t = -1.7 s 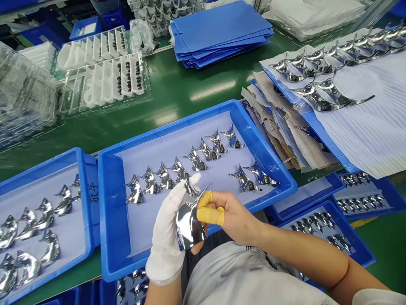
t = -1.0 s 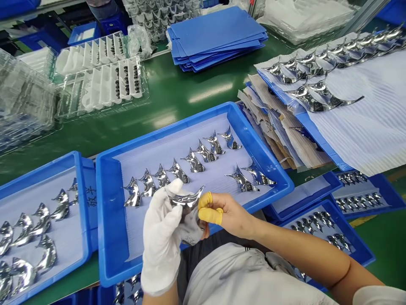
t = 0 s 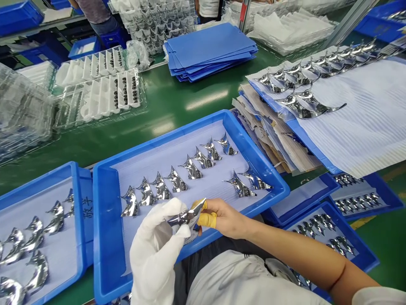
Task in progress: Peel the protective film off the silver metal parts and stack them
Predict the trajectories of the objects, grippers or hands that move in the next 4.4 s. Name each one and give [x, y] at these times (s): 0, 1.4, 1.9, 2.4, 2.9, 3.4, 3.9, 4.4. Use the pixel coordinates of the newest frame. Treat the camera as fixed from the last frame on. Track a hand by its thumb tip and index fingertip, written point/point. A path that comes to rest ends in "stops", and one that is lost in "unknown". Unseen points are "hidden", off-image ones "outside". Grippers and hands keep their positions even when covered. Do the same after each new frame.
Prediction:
curved silver metal part: [188, 216] [238, 186] [340, 93] [324, 98] stops
curved silver metal part: [240, 186] [240, 186] [240, 186] [240, 186] [219, 188] [195, 210] [200, 219] [196, 221]
left hand: [184, 224]/[171, 207] [180, 205]/[177, 188] unknown
right hand: [196, 222]/[198, 224] [257, 203]/[249, 203] [342, 89]/[346, 89] [301, 108]/[305, 106] [222, 187]/[218, 188] [208, 222]/[201, 223] [203, 215]/[211, 221] [200, 210]/[207, 218]

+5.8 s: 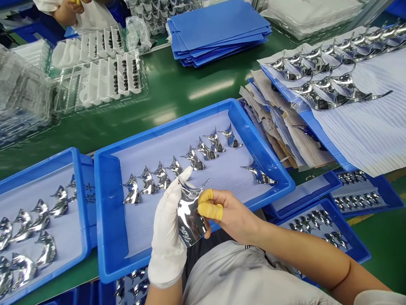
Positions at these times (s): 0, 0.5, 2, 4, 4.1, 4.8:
curved silver metal part: [191, 213] [190, 223] [193, 217] [64, 242] stops
curved silver metal part: [259, 174] [259, 174] [259, 174] hidden [211, 195] [177, 219]
right hand: [198, 207]/[204, 214] [191, 228]/[198, 227] [198, 205]/[204, 215] unknown

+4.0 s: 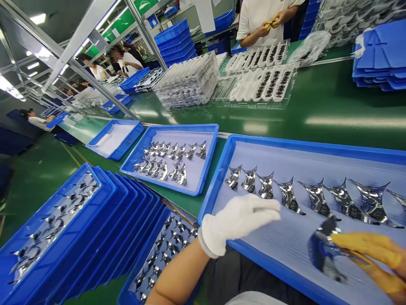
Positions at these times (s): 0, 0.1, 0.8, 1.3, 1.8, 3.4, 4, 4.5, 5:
curved silver metal part: hidden [306, 252] [287, 242] [307, 244] [311, 256] [316, 257] [322, 270] [323, 266] [317, 260]
left hand: [276, 215]/[281, 210] [306, 242]/[307, 224] [269, 211]/[272, 215] [317, 251]/[290, 203] [295, 220]/[295, 220] [297, 221]/[297, 211] [296, 226]/[297, 230] [292, 235]/[290, 209] [285, 244]/[285, 217]

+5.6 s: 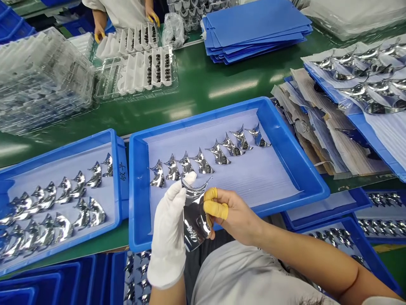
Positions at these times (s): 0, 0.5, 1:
left hand: [179, 190]/[186, 179] [186, 187]/[187, 179] [163, 185]/[170, 185]
right hand: [204, 203]/[208, 212] [200, 196]/[207, 208] [193, 196]/[192, 199]

